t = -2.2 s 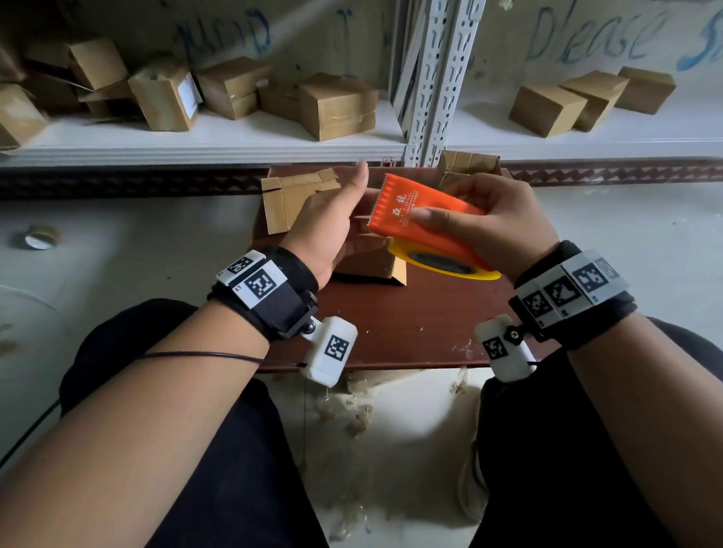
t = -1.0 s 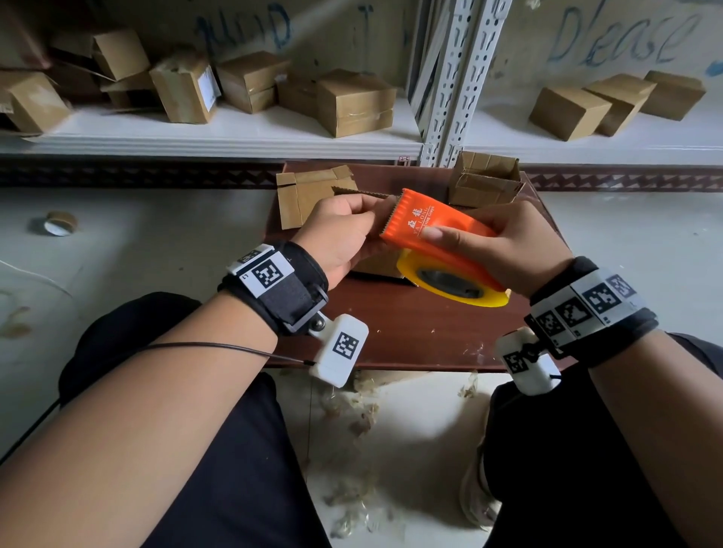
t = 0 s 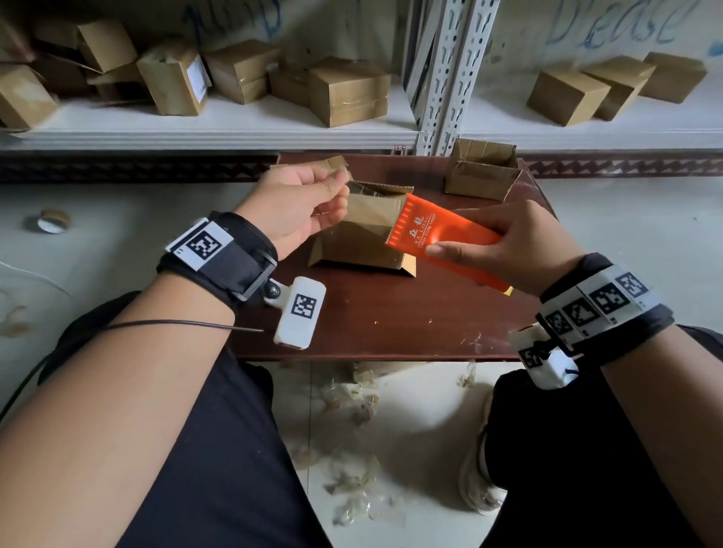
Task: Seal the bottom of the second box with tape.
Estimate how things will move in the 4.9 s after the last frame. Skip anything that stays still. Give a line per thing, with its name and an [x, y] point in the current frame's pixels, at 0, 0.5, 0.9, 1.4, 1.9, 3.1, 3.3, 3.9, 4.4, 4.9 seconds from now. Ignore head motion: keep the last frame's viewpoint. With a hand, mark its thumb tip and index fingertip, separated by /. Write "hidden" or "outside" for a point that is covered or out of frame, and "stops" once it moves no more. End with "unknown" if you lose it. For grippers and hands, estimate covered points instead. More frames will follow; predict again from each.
orange tape dispenser with yellow roll: hidden [447, 269] [427, 277] [408, 285] [426, 274] [466, 267] [463, 270] [458, 250] [470, 244] [485, 254]
strip of clear tape: [373, 203] [380, 222] [370, 228] [362, 231] [353, 230] [358, 208] [363, 203] [413, 212] [433, 213] [349, 165]
left hand: [346, 180]/[347, 184] [354, 203]/[350, 203] [345, 210]/[343, 210] [340, 206]/[340, 205] [303, 183]/[302, 183] [264, 151]/[264, 153] [279, 150]/[276, 152] [370, 192]/[368, 197] [413, 208]/[412, 210] [326, 135]/[325, 139]
right hand: [430, 243]/[435, 229] [426, 265]/[475, 268] [417, 271]/[464, 264] [411, 267]/[438, 258] [427, 277]/[461, 277] [457, 275]/[486, 278] [454, 271]/[483, 277] [453, 243]/[488, 261] [453, 232]/[486, 253] [446, 224]/[477, 237]

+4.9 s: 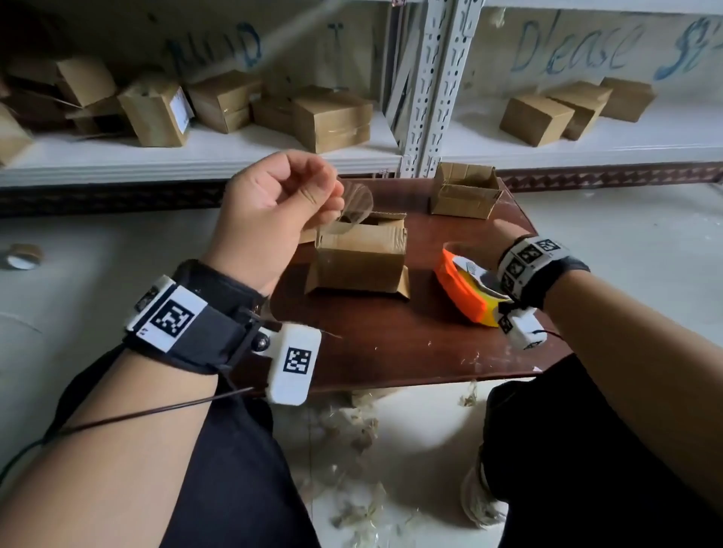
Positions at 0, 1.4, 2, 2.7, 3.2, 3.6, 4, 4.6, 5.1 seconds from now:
strip of clear tape: [355, 205] [345, 216] [362, 204] [367, 186] [377, 171] [387, 195] [374, 224] [370, 234] [367, 235]
left hand: [331, 178]/[331, 181] [311, 162]/[314, 161] [255, 160]/[258, 161] [260, 158]/[248, 149] [281, 133]/[278, 138] [313, 180]/[307, 178] [312, 212]/[304, 215] [314, 213]/[309, 217] [330, 225]/[302, 216]
right hand: [440, 248]/[468, 257] [378, 279]/[380, 261] [447, 238]/[454, 232] [465, 177]/[476, 184] [472, 157]/[480, 168] [470, 176]/[468, 182] [447, 195]/[447, 201] [432, 198]/[421, 212] [396, 234]/[407, 214]

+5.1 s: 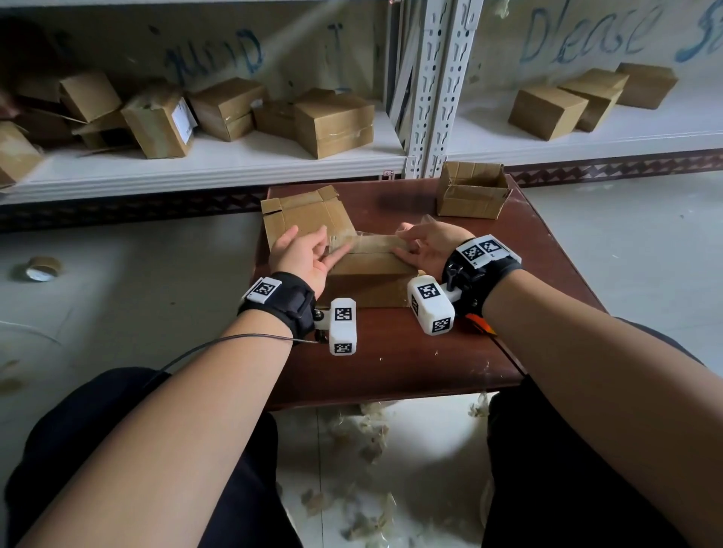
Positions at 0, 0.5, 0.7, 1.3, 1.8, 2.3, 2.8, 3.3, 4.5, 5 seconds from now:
small cardboard box: [369, 270] [370, 269] [370, 270] [372, 270] [371, 270] [370, 270] [373, 271] [371, 272] [369, 287] [370, 287]
left hand: [329, 235]/[301, 225] [326, 246]/[289, 232] [329, 243]/[288, 230] [332, 238]/[288, 232] [323, 224]/[287, 222] [322, 237]/[316, 241] [324, 245]/[318, 251] [329, 246]/[326, 251] [330, 251]/[263, 274] [325, 264]/[335, 255]
right hand: [398, 241]/[409, 220] [405, 237]/[416, 220] [406, 234]/[414, 213] [410, 234]/[406, 230] [409, 234]/[406, 228] [408, 236]/[406, 228] [415, 231]/[411, 231] [419, 235]/[416, 233] [423, 208]/[420, 229] [426, 212]/[436, 228]

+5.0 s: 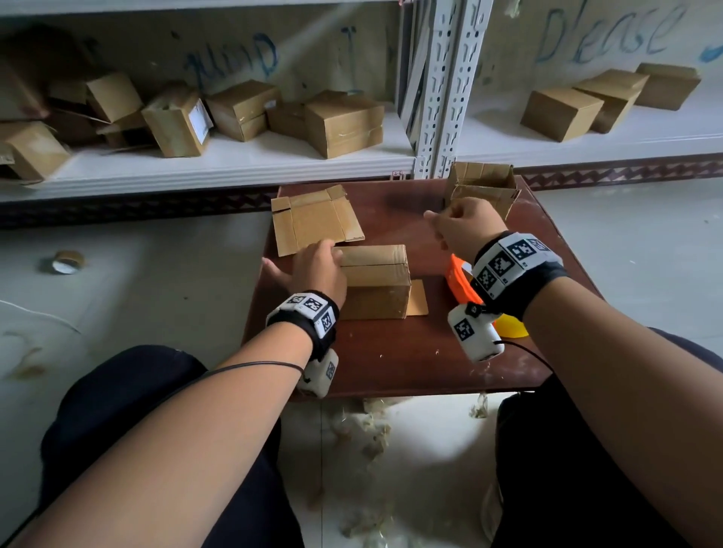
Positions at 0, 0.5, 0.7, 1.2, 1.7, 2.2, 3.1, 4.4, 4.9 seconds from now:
strip of clear tape: [382, 245] [385, 250] [383, 255] [382, 259] [379, 263] [379, 270] [389, 268] stops
left hand: [328, 261]/[339, 252] [320, 256]/[336, 259] [321, 253]/[336, 249] [324, 254]/[338, 249] [323, 252]/[337, 255] [322, 267]/[341, 244] [410, 269]/[340, 254] [401, 300]/[381, 256] [404, 298]/[385, 257]
right hand: [428, 210]/[438, 226] [433, 226]/[448, 253] [433, 237]/[447, 252] [436, 248]/[448, 264] [430, 259]/[440, 271] [422, 272]/[426, 289] [422, 273]/[411, 299] [444, 262]/[438, 275] [435, 266]/[440, 278]

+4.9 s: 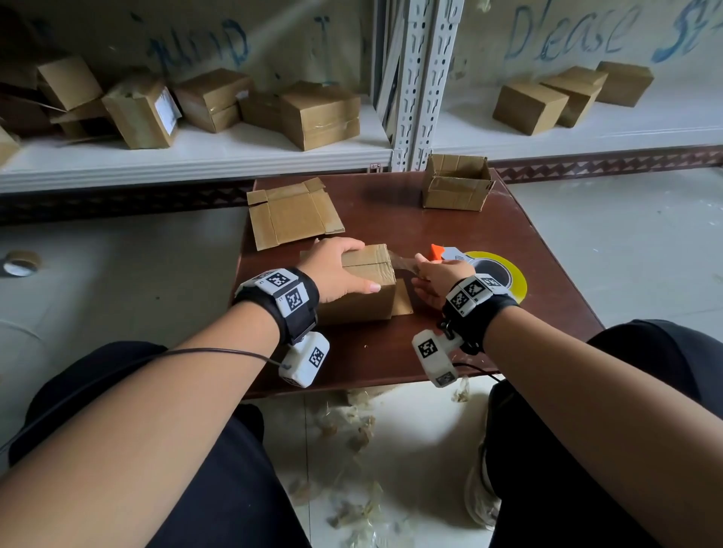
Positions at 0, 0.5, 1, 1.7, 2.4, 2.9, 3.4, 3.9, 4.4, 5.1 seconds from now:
small cardboard box: [352, 282] [343, 286] [342, 287] [342, 285] [341, 286] [343, 285] [340, 285] [362, 284] [367, 288] [365, 259]
strip of clear tape: [374, 260] [365, 263] [363, 263] [358, 265] [358, 265] [355, 264] [358, 264] [363, 265] [365, 265] [361, 245]
left hand: [388, 287]/[367, 248] [367, 292]/[349, 242] [366, 293]/[347, 241] [370, 291]/[351, 241] [376, 290]/[360, 250] [358, 283]/[361, 253] [364, 280]/[353, 264] [335, 273]/[351, 260] [360, 265]/[350, 249] [323, 232]/[326, 246]
right hand: [416, 256]/[422, 268] [410, 261]/[411, 268] [407, 266]/[408, 274] [393, 287]/[385, 292] [382, 295]/[373, 301] [379, 248]/[380, 243] [375, 258]/[364, 274] [397, 258]/[390, 275] [378, 309]/[375, 237] [375, 298]/[387, 225]

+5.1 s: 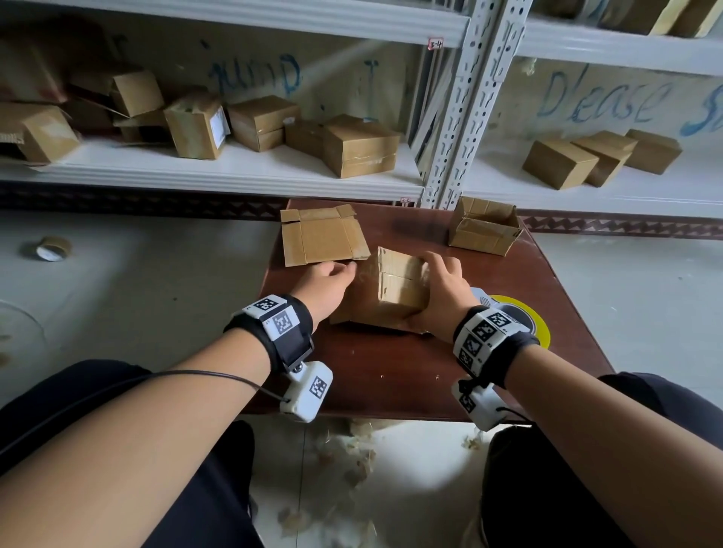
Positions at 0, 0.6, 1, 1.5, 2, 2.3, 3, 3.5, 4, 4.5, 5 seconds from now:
small cardboard box: [393, 289] [393, 281] [391, 281] [388, 283] [386, 285] [385, 285] [385, 275] [383, 273] [382, 276] [389, 287] [385, 304]
strip of clear tape: [392, 276] [392, 270] [392, 271] [391, 276] [387, 279] [386, 279] [388, 273] [384, 273] [382, 275] [377, 275] [375, 290]
left hand: [358, 258]/[357, 272] [354, 266]/[354, 267] [355, 267]/[349, 266] [348, 268]/[349, 268] [344, 276]/[347, 275] [339, 284]/[341, 280] [333, 279]/[342, 284] [346, 269]/[347, 270] [345, 257]/[344, 253] [341, 251]/[334, 255] [332, 273]/[330, 277]
right hand: [399, 329]/[418, 259] [394, 324]/[417, 256] [393, 322]/[416, 256] [392, 326]/[416, 257] [390, 329]/[412, 259] [388, 328]/[410, 259] [403, 309]/[417, 254] [401, 302]/[415, 252] [400, 307]/[412, 256] [412, 316]/[420, 255] [399, 329]/[408, 264]

